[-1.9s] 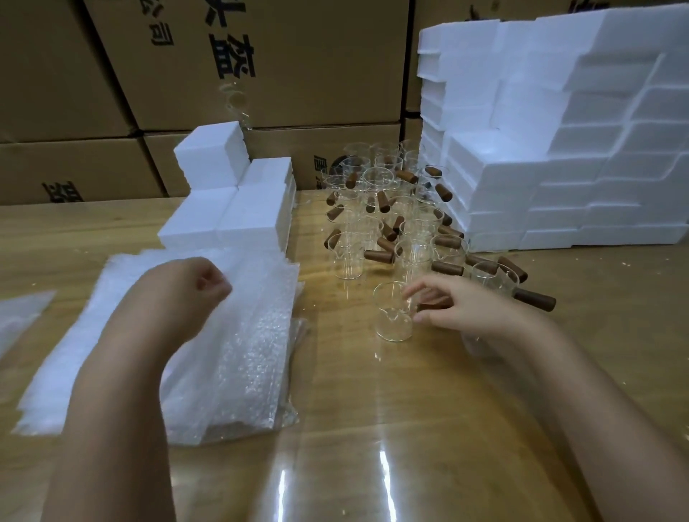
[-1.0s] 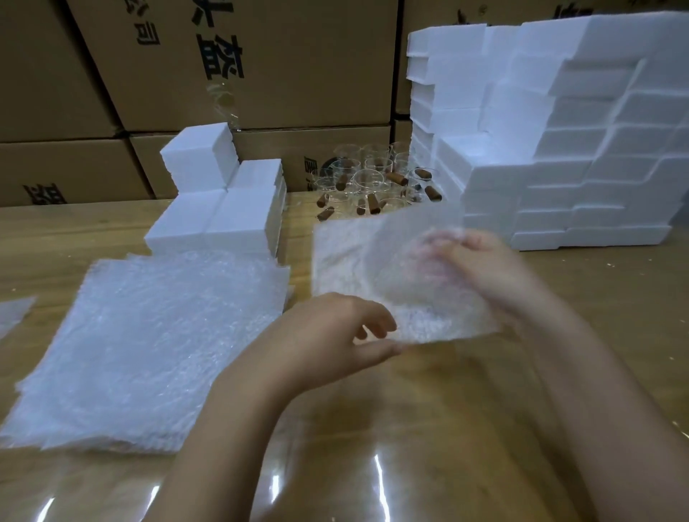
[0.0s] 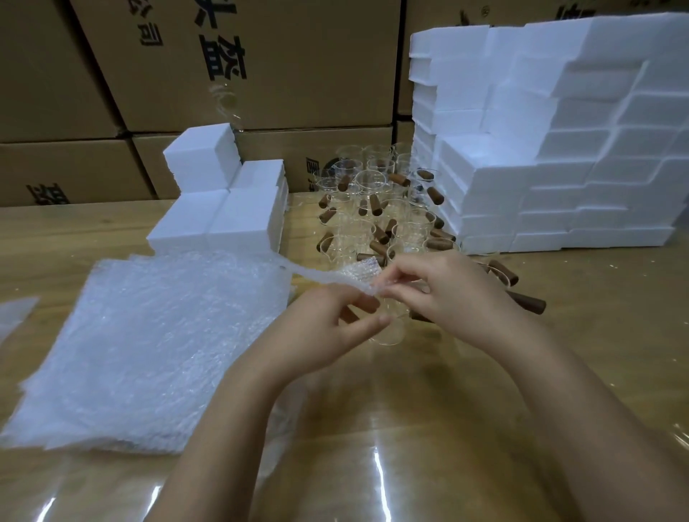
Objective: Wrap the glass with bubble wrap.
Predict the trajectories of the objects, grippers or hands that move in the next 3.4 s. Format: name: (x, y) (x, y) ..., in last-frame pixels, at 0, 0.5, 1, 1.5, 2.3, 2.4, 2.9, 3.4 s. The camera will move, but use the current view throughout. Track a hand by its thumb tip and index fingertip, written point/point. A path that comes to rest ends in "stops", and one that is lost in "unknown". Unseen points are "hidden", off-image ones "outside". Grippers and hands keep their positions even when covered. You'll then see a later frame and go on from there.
bubble wrap bag: (339, 277) (335, 253) (369, 227) (371, 279) (386, 326) (374, 315) (368, 309) (366, 309)
glass cup with wooden handle: (389, 322) (389, 322) (389, 322) hidden hidden hidden (387, 314) (392, 300)
left hand: (395, 314)/(385, 307) (345, 260)/(343, 268) (293, 242)/(295, 229) (334, 242)/(328, 260) (356, 266)/(362, 267) (336, 253)/(341, 251) (305, 238)/(313, 238) (314, 237)/(322, 230)
right hand: (376, 288)/(372, 289) (363, 267)/(379, 275) (437, 227)/(447, 241) (368, 274)/(356, 277) (354, 331)/(327, 299) (347, 338)/(334, 330) (410, 315)/(406, 299) (422, 301)/(437, 318)

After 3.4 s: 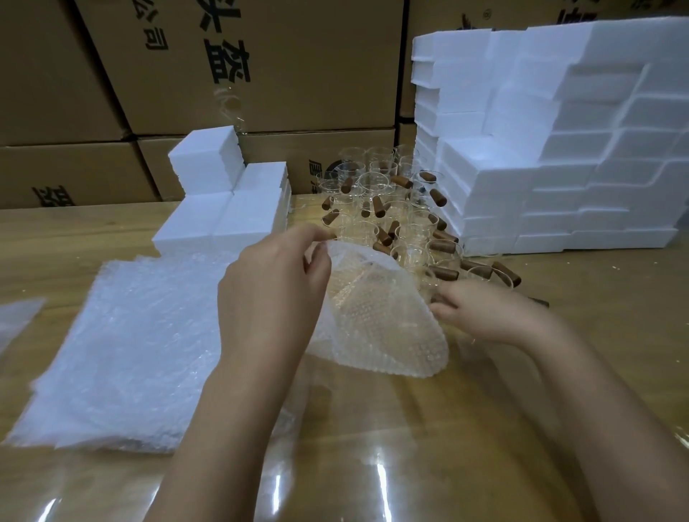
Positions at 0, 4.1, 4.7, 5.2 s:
bubble wrap bag: (371, 310) (388, 313) (394, 345) (363, 326)
glass cup with wooden handle: (396, 301) (357, 313) (366, 326) (360, 326)
left hand: (320, 238)/(328, 232) (341, 265)/(371, 270) (354, 284)/(387, 284) (359, 290)/(392, 293)
right hand: (425, 302)/(441, 319) (421, 304)/(410, 320) (358, 304)/(340, 304) (320, 356)/(339, 315)

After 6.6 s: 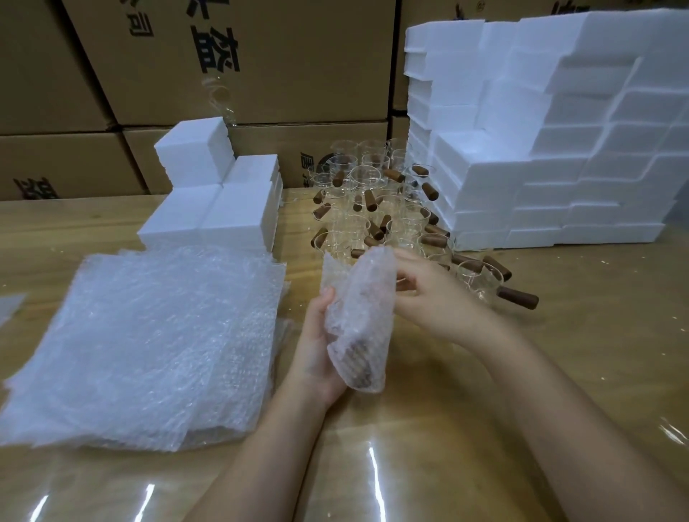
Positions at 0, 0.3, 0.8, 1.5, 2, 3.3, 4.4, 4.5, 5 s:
bubble wrap bag: (361, 317) (364, 325) (337, 314) (340, 310) (338, 307) (363, 294) (368, 298) (367, 302) (355, 306)
glass cup with wooden handle: (353, 315) (360, 319) (336, 306) (341, 310) (338, 307) (367, 298) (368, 300) (367, 304) (355, 307)
left hand: (348, 291)/(375, 290) (369, 301)/(394, 290) (317, 281)/(358, 278) (331, 282)/(370, 285) (318, 279)/(357, 278) (374, 308)/(376, 292) (358, 320)/(338, 267) (352, 327)/(344, 274) (341, 327)/(338, 282)
right hand: (365, 293)/(354, 288) (363, 294)/(381, 284) (365, 265)/(361, 258) (315, 337)/(328, 291) (339, 303)/(348, 298) (388, 290)/(377, 260) (380, 305)/(380, 273) (378, 307)/(377, 276) (357, 313)/(360, 275)

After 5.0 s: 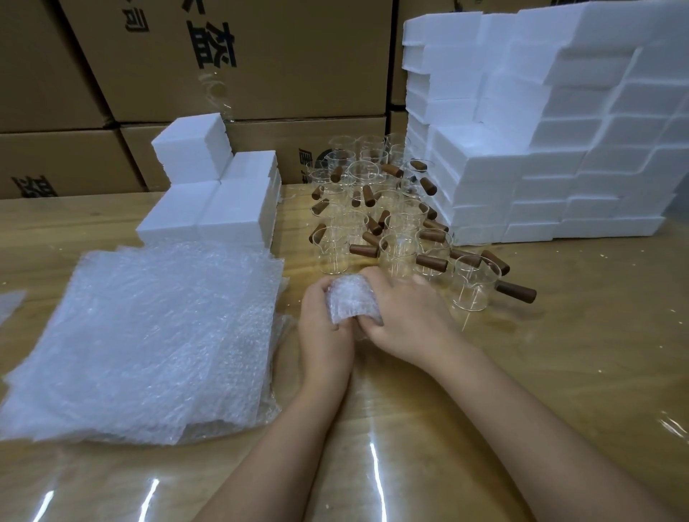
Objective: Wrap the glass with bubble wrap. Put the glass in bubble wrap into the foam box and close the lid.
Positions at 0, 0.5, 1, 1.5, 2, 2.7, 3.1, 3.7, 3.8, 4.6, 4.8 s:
bubble wrap bag: (353, 300) (359, 298) (362, 296) (388, 319) (354, 298) (360, 300) (363, 303) (354, 298) (353, 298) (363, 305) (394, 303)
glass cup with wooden handle: (353, 301) (359, 300) (362, 299) (388, 319) (354, 300) (360, 301) (363, 305) (354, 299) (353, 299) (363, 306) (394, 303)
white foam box base: (479, 149) (479, 149) (479, 149) (479, 149) (479, 149) (479, 149) (479, 149) (479, 149) (472, 143) (442, 181) (424, 213)
left hand: (340, 321)/(336, 276) (350, 308)/(340, 274) (358, 313)/(342, 271) (416, 347)/(397, 275) (392, 316)/(352, 279) (393, 311)/(353, 275) (390, 320)/(363, 272) (381, 313)/(344, 278) (381, 314)/(344, 279) (395, 321)/(358, 278) (432, 325)/(384, 263)
right hand: (356, 307)/(358, 270) (362, 304)/(369, 270) (378, 309)/(378, 278) (384, 296)/(396, 316) (347, 340)/(338, 289) (345, 340)/(344, 316) (343, 353)/(391, 346) (457, 161)/(467, 139) (462, 166)/(476, 138) (460, 226)/(471, 218) (454, 274)/(465, 263)

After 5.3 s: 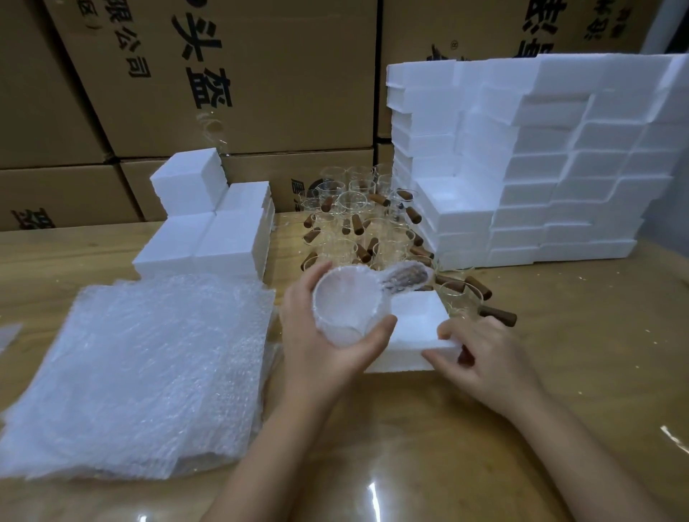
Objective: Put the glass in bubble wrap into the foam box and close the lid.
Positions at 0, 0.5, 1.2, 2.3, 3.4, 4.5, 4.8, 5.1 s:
bubble wrap bag: (353, 303) (346, 317) (342, 334) (343, 339) (341, 342) (336, 339) (336, 340) (346, 340)
glass cup with wooden handle: (351, 305) (345, 318) (342, 335) (343, 339) (341, 343) (336, 340) (336, 341) (345, 340)
white foam box base: (404, 334) (381, 354) (383, 358) (370, 372) stops
left hand: (390, 321)/(335, 263) (372, 331)/(338, 273) (365, 348)/(335, 307) (341, 348)/(337, 307) (320, 330)/(330, 315) (320, 329)/(331, 311) (319, 329)/(330, 312) (328, 325)/(335, 313)
right hand: (429, 349)/(442, 342) (414, 370)/(427, 358) (414, 368)/(428, 361) (393, 333)/(393, 326) (371, 352)/(367, 320) (327, 356)/(342, 348) (322, 358)/(328, 337) (367, 289)/(361, 289)

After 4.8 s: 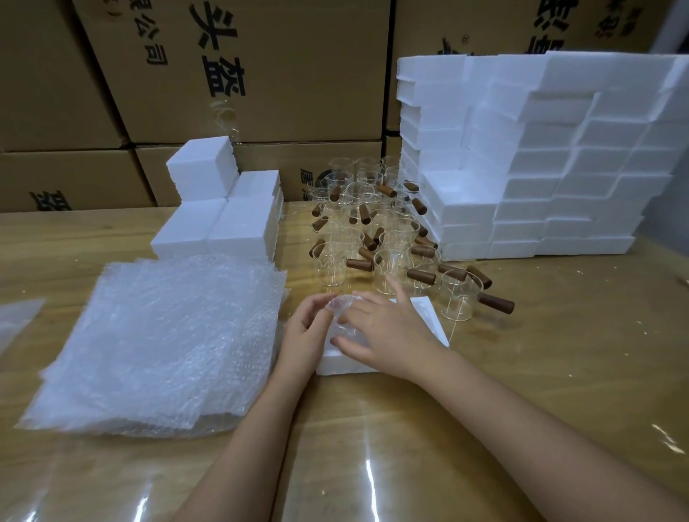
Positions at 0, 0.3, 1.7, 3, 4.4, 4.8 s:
white foam box lid: (459, 197) (459, 197) (463, 169) (384, 296) (384, 308) (383, 309)
left hand: (328, 308)/(339, 293) (337, 304)/(343, 294) (317, 289)/(336, 284) (312, 290)/(321, 293) (319, 296)/(319, 296) (316, 295)/(318, 297)
right hand: (330, 334)/(336, 316) (375, 270)/(369, 271) (489, 201)/(513, 174) (436, 294)/(425, 285) (435, 307)/(427, 287) (430, 305)/(427, 292)

